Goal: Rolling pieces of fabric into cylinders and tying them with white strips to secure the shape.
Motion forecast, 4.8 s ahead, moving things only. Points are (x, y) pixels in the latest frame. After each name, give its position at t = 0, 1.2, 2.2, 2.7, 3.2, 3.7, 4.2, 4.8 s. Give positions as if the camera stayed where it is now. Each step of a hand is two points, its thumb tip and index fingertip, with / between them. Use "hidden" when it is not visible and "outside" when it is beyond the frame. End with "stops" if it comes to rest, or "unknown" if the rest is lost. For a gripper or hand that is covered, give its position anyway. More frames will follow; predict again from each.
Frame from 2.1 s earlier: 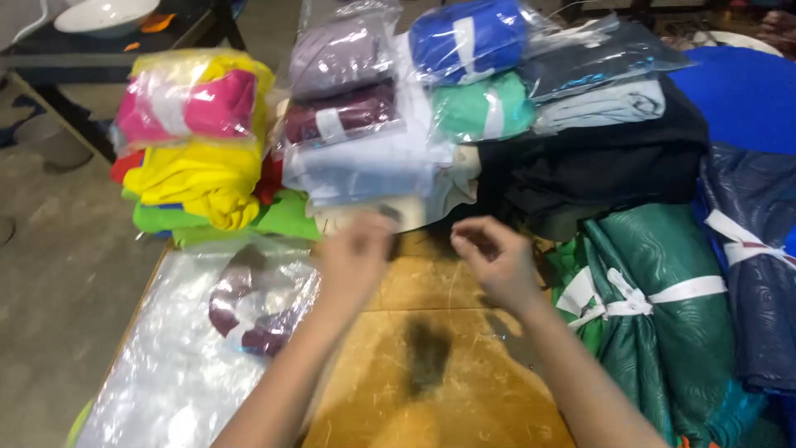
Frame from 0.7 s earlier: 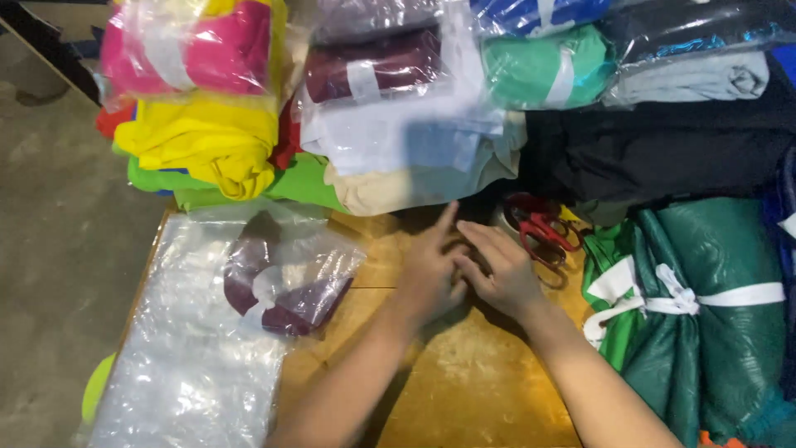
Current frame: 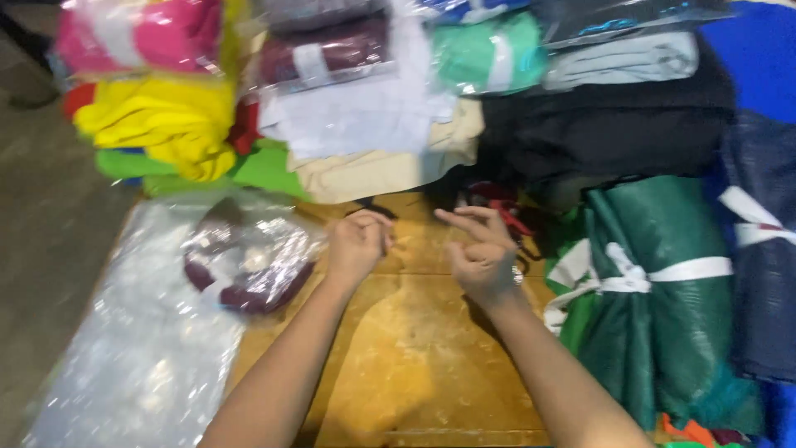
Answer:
maroon fabric roll tied with a white strip: (218, 284) (349, 311) (364, 252) (324, 259) (336, 260) (335, 258) (335, 260) (336, 265)
clear plastic bag: (252, 255) (355, 293) (369, 259) (383, 268) (388, 267) (381, 264) (371, 265) (369, 272)
left hand: (376, 227)/(388, 247) (322, 304)/(284, 259) (341, 283)/(332, 299) (275, 274)/(281, 261) (316, 280)/(301, 269) (318, 275)/(303, 266) stops
right hand: (454, 241)/(456, 265) (380, 287)/(372, 282) (384, 287)/(370, 258) (456, 245)/(455, 219) (457, 255)/(449, 223) (455, 261)/(445, 234) (445, 266)/(434, 237) (447, 267)/(435, 244)

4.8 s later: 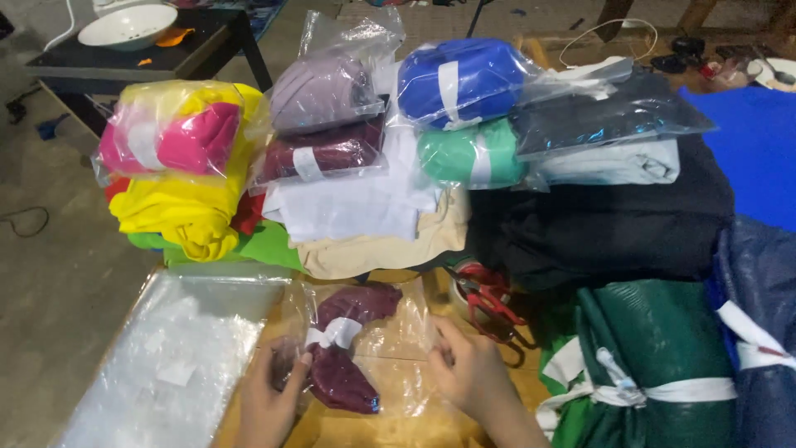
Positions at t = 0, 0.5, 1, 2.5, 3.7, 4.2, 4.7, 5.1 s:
maroon fabric roll tied with a white strip: (336, 336) (336, 332) (343, 339) (336, 317) (365, 346) (347, 334) stops
clear plastic bag: (367, 346) (359, 339) (370, 347) (378, 364) (361, 366) (333, 370) stops
left hand: (308, 358)/(304, 344) (302, 350)/(294, 336) (304, 354)/(301, 339) (238, 350)/(278, 312) (231, 314)/(271, 287) (414, 418)/(425, 360) (387, 341)/(401, 337) (393, 352)/(402, 335)
right hand: (439, 353)/(429, 327) (437, 337)/(425, 314) (442, 341)/(430, 321) (449, 389)/(448, 354) (478, 354)/(480, 339) (496, 342)/(471, 376) (425, 333)/(426, 318) (406, 359)/(397, 349)

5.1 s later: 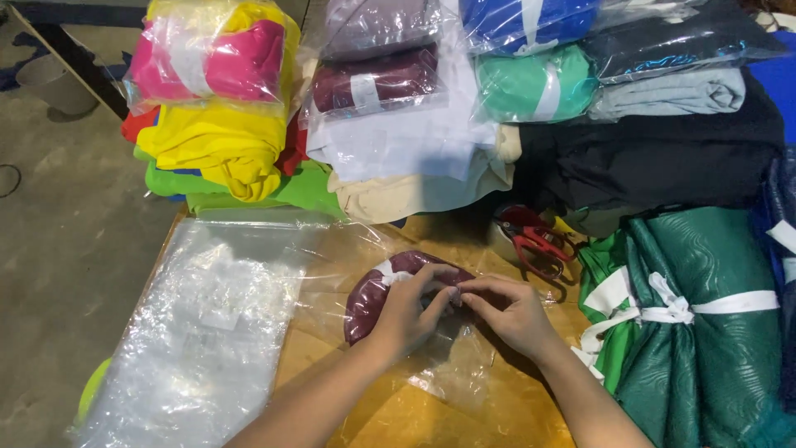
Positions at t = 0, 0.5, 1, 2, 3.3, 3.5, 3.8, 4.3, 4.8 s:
left hand: (453, 288)/(459, 272) (456, 299)/(464, 288) (466, 297)/(462, 294) (464, 297)/(470, 291) (470, 302)/(475, 300) (462, 296)/(474, 290) (476, 310)/(486, 285) (501, 285)/(503, 277) (515, 278)/(508, 271)
right hand: (464, 295)/(455, 286) (479, 280)/(465, 283) (469, 290)/(467, 282) (471, 284)/(469, 273) (472, 292)/(468, 290) (475, 288)/(470, 292) (485, 278)/(487, 272) (500, 266)/(509, 267) (507, 261)/(510, 265)

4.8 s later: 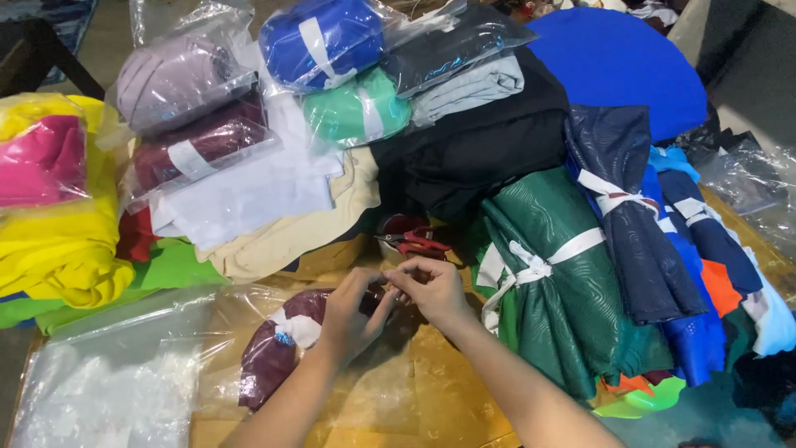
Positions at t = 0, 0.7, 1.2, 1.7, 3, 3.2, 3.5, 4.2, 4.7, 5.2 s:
maroon fabric roll tied with a white strip: (294, 330) (294, 330) (294, 330) (294, 330) (293, 331) (295, 335) (318, 367) (331, 391) (365, 331) (394, 346)
clear plastic bag: (305, 352) (305, 352) (305, 352) (305, 352) (319, 354) (313, 361) (333, 383) (335, 400) (362, 307) (426, 226)
left hand: (396, 288)/(387, 284) (392, 290)/(389, 286) (389, 285)/(391, 280) (485, 281)/(490, 279) (278, 350)/(259, 302) (282, 368)/(276, 318) (228, 329)/(231, 307) (190, 422)/(172, 395) (188, 349)/(151, 333) (395, 399)/(333, 328)
right hand: (387, 274)/(392, 277) (390, 275)/(389, 278) (427, 266)/(419, 259) (517, 365)/(533, 380) (357, 299)/(354, 281) (337, 334)/(335, 293) (351, 354)/(361, 350) (348, 371)/(360, 366) (381, 289)/(388, 281) (441, 242)/(450, 241)

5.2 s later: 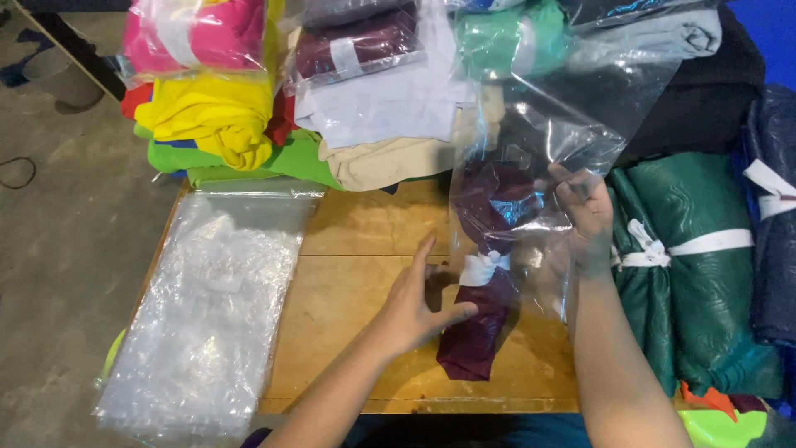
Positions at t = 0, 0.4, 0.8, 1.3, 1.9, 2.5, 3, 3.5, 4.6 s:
maroon fabric roll tied with a white strip: (483, 270) (480, 278) (448, 285) (462, 308) stops
clear plastic bag: (547, 168) (615, 146) (629, 153) (464, 210) (432, 281) (445, 313) (431, 289) (446, 287) (207, 321)
left hand: (477, 311)/(429, 238) (426, 301)/(441, 259) (417, 294)/(433, 275) (398, 287)/(412, 239) (372, 254)/(345, 235) (391, 225)/(379, 228) (358, 213)/(349, 225) (389, 232)/(393, 207) (139, 305)/(133, 289)
right hand: (560, 186)/(570, 188) (631, 179)/(643, 177) (676, 179)/(661, 151) (504, 201)/(506, 199) (470, 285)/(451, 238) (495, 279)/(461, 254) (512, 237)/(504, 215) (525, 215)/(510, 201) (266, 274)/(294, 198)

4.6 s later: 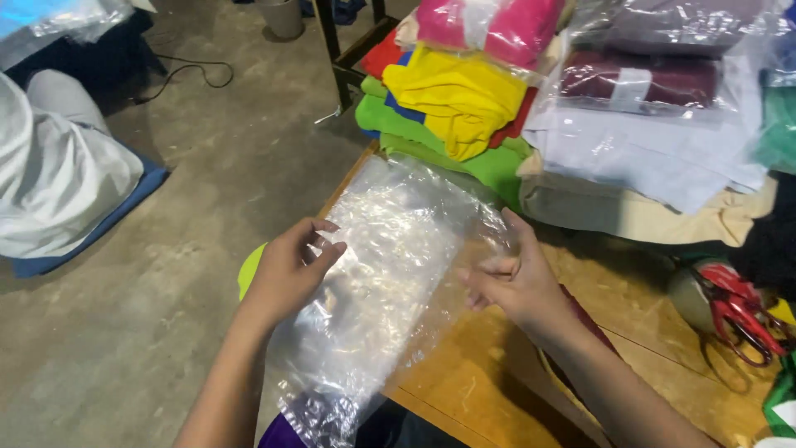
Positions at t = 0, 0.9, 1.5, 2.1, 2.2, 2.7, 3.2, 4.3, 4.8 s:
maroon fabric roll tied with a white strip: (590, 329) (590, 329) (660, 398) (743, 373) (748, 369) (756, 367) (793, 383) (713, 323) (735, 300)
clear plastic bag: (386, 292) (371, 274) (368, 265) stops
left hand: (338, 250)/(333, 231) (322, 249)/(314, 230) outside/(559, 422) (630, 342)/(639, 325) (622, 334)/(633, 325) (631, 339)/(639, 334) (637, 340)/(644, 337) (638, 340)/(634, 335) (654, 331)/(648, 330)
right hand: (461, 278)/(506, 213) (440, 240)/(456, 234) (606, 404)/(622, 345) (616, 363)/(632, 331) (616, 358)/(630, 335) (625, 362)/(628, 339) (629, 366)/(633, 340) (647, 357)/(639, 341) (648, 350)/(641, 337)

